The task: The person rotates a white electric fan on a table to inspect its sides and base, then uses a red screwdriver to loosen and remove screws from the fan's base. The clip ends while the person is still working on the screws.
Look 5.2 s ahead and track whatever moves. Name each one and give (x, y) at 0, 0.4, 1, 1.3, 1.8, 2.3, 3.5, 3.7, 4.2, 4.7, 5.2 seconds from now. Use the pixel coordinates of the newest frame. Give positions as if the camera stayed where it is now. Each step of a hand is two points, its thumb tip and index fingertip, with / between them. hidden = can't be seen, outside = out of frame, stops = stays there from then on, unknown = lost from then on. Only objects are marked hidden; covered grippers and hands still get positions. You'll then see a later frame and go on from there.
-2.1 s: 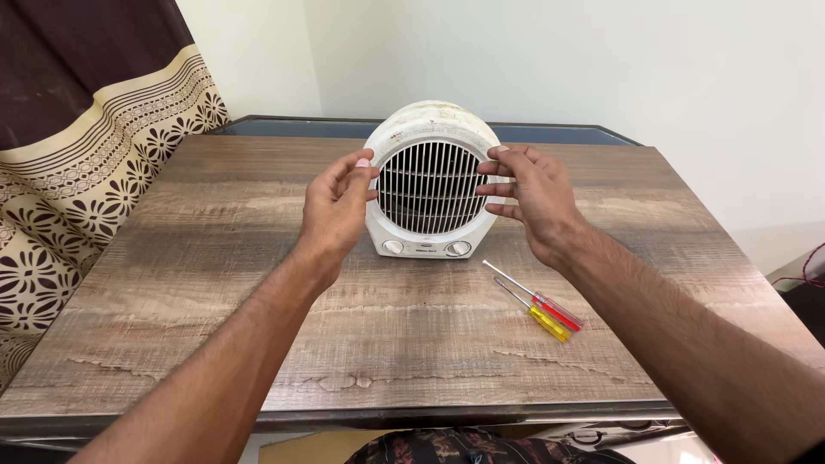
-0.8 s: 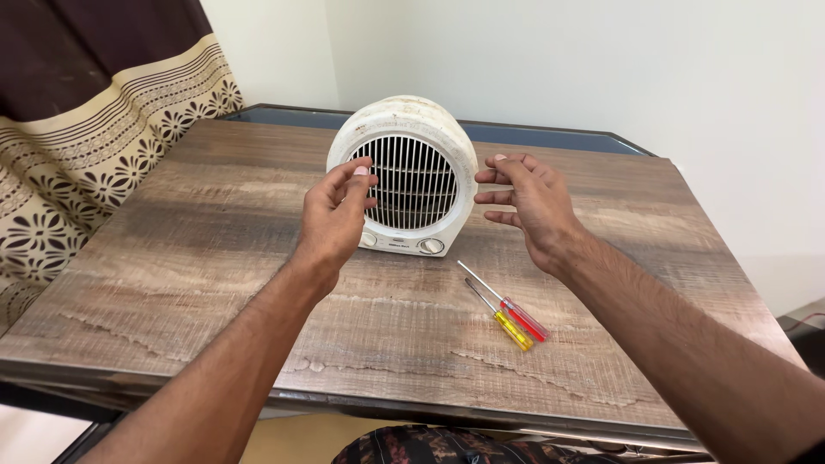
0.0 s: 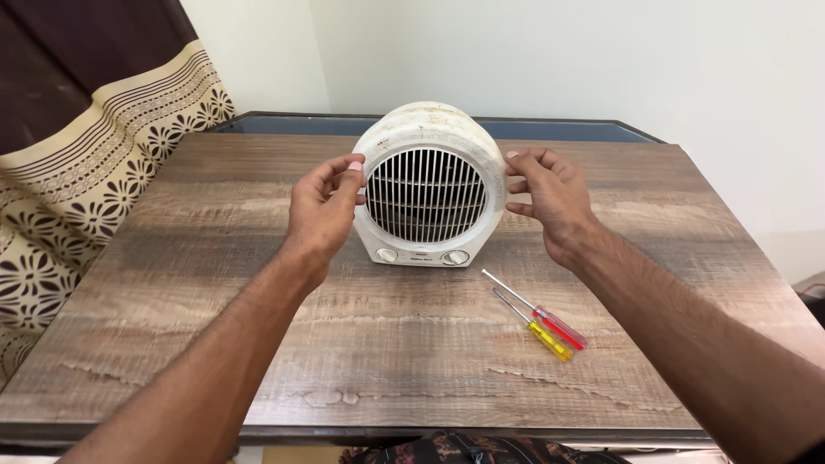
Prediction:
left hand: (356, 173)/(362, 162) (366, 171)/(351, 155) (360, 182)/(352, 171) (365, 202)/(359, 178) (370, 214)/(364, 184) (373, 217)/(365, 192) (362, 228)/(361, 209) (360, 224)/(359, 207) (356, 198)/(354, 190) (351, 195)/(356, 199) (355, 198)/(360, 198)
right hand: (511, 160)/(510, 165) (494, 170)/(503, 161) (483, 191)/(496, 181) (476, 216)/(485, 193) (479, 221)/(486, 199) (474, 221)/(484, 199) (476, 233)/(482, 213) (477, 230)/(482, 212) (479, 208)/(481, 201) (482, 199)/(475, 202) (489, 199)/(477, 212)

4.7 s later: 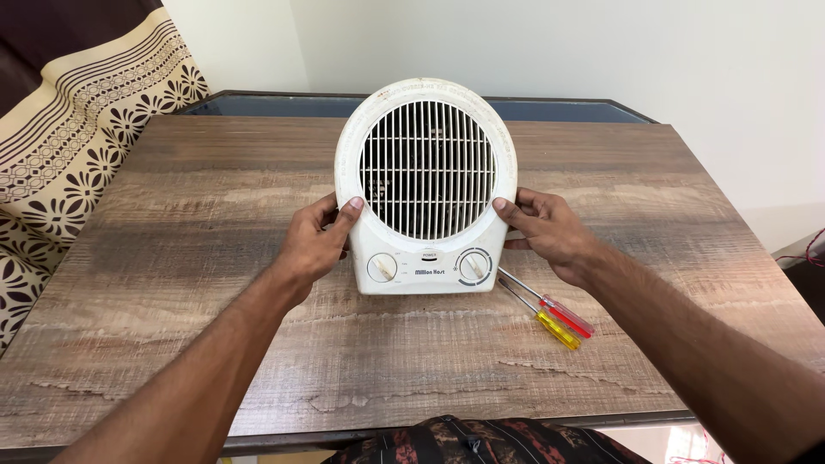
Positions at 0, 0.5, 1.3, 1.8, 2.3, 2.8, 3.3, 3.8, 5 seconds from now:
white electric fan: (425, 188) (431, 195) (426, 197) (418, 195) (429, 193) (428, 208) (425, 210) (418, 216) (412, 225)
left hand: (356, 206)/(359, 207) (362, 209)/(364, 206) (350, 215)/(358, 220) (341, 211)/(354, 216) (366, 209)/(369, 214) (402, 201)/(362, 195) (394, 210)/(379, 213) (366, 206)/(356, 182) (384, 210)/(354, 192)
right hand: (496, 204)/(486, 206) (503, 203)/(489, 216) (500, 210)/(490, 209) (490, 200)/(486, 201) (482, 177)/(492, 174) (453, 171)/(463, 179) (457, 183)/(443, 157) (435, 201)/(419, 167) (450, 291)/(448, 248)

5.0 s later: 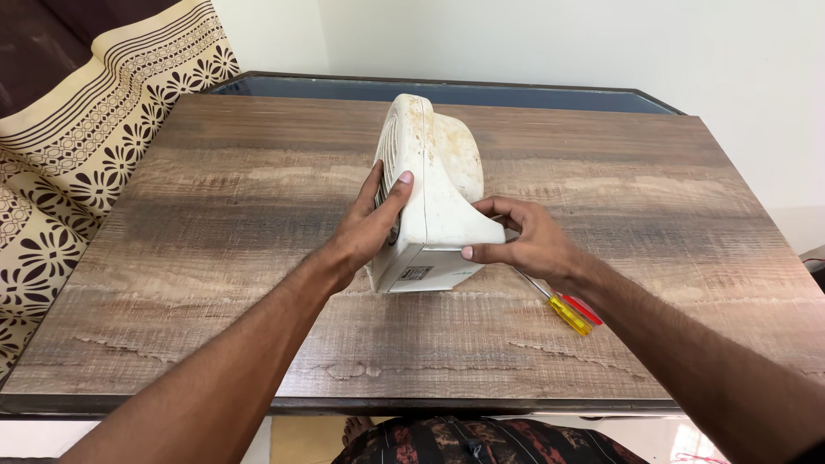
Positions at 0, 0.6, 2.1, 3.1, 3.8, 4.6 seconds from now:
white electric fan: (432, 197) (429, 198) (450, 178) (435, 198) (442, 183) (409, 177)
left hand: (407, 180)/(377, 166) (376, 214)/(376, 197) (399, 185)/(394, 157) (393, 245)/(390, 224) (402, 159)/(385, 158) (376, 171)/(362, 153)
right hand: (466, 259)/(466, 222) (469, 265)/(473, 232) (497, 193)/(508, 154) (487, 256)/(499, 219) (484, 251)/(494, 219) (462, 239)/(461, 212)

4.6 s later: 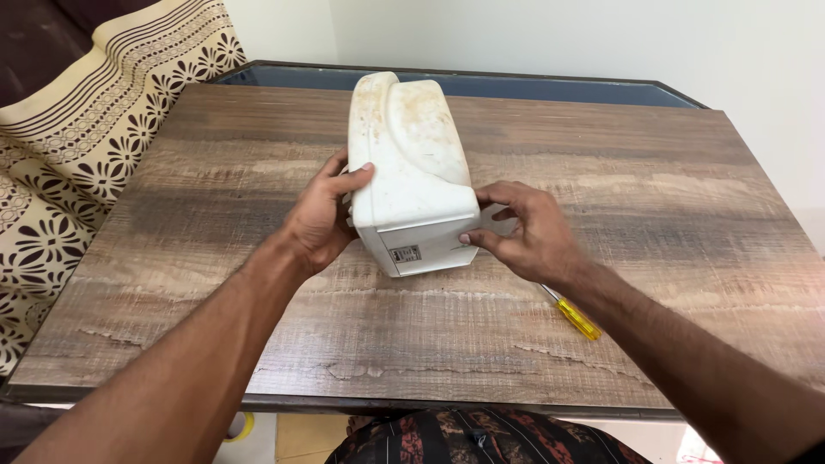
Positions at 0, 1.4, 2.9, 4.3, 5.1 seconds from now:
white electric fan: (409, 177) (425, 197) (434, 193) (447, 183) (442, 186)
left hand: (373, 171)/(361, 150) (361, 203)/(358, 212) (366, 212)/(370, 194) (381, 202)/(377, 177) (380, 203)/(379, 185)
right hand: (463, 242)/(463, 213) (507, 213)/(511, 201) (505, 198)/(507, 179) (522, 177)/(508, 174) (516, 178)/(505, 178)

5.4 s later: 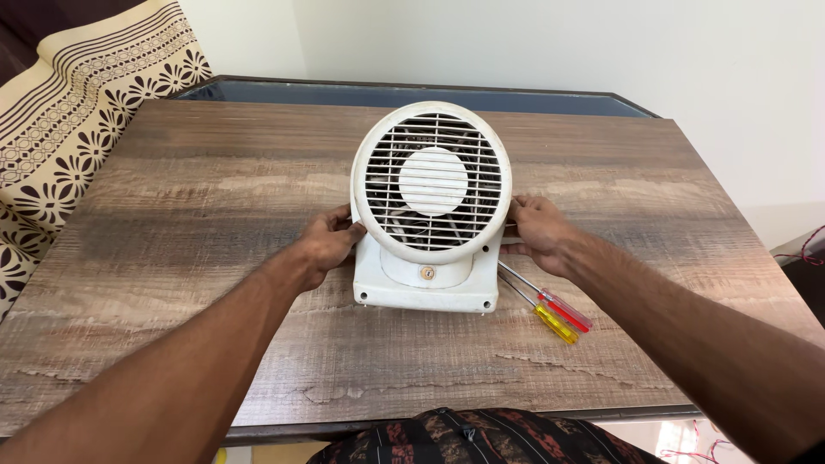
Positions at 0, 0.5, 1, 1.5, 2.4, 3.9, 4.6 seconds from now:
white electric fan: (429, 206) (430, 205) (426, 198) (431, 195) (412, 213) (400, 215) (441, 213)
left hand: (366, 227)/(366, 213) (367, 229)/(367, 226) (341, 169)/(375, 195) (358, 175)/(386, 198) (356, 186)/(368, 185) (340, 181)/(371, 192) (390, 177)/(383, 171)
right hand: (499, 200)/(484, 212) (506, 201)/(492, 220) (504, 179)/(495, 197) (486, 156)/(504, 168) (457, 223)/(453, 159) (437, 222)/(451, 179) (455, 208)/(503, 179)

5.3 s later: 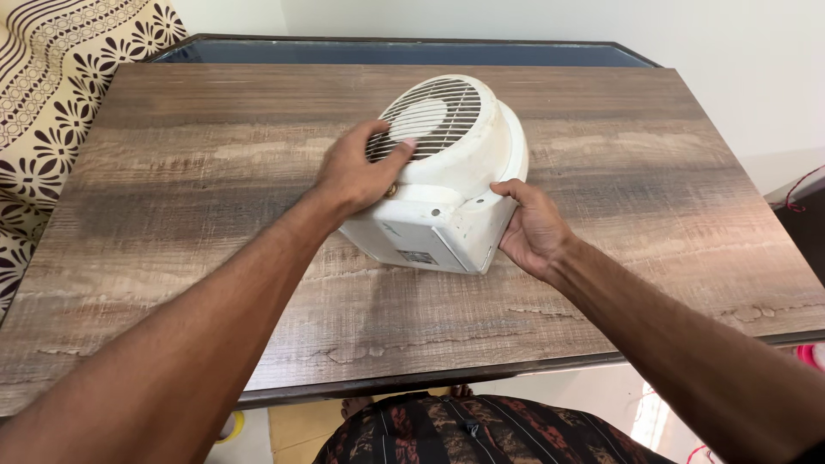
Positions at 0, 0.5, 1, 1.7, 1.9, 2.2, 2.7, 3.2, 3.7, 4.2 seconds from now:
white electric fan: (440, 178) (421, 193) (420, 193) (415, 187) (423, 190) (424, 190) (430, 184) (434, 172) (425, 171) (418, 172)
left hand: (409, 147)/(381, 129) (385, 165)/(378, 177) (380, 168)/(354, 178) (378, 145)/(376, 119) (376, 149)/(371, 126) (374, 159)/(325, 178) (382, 169)/(369, 186) (383, 170)/(352, 160) (373, 164)/(346, 162) (365, 163)/(357, 166)
right hand: (496, 187)/(488, 189) (482, 213)/(475, 218) (485, 211)/(477, 207) (444, 235)/(465, 210) (466, 233)/(480, 211) (508, 191)/(504, 202) (505, 224)/(497, 227) (503, 236)/(503, 222) (503, 219)/(493, 218) (504, 213)/(482, 214)

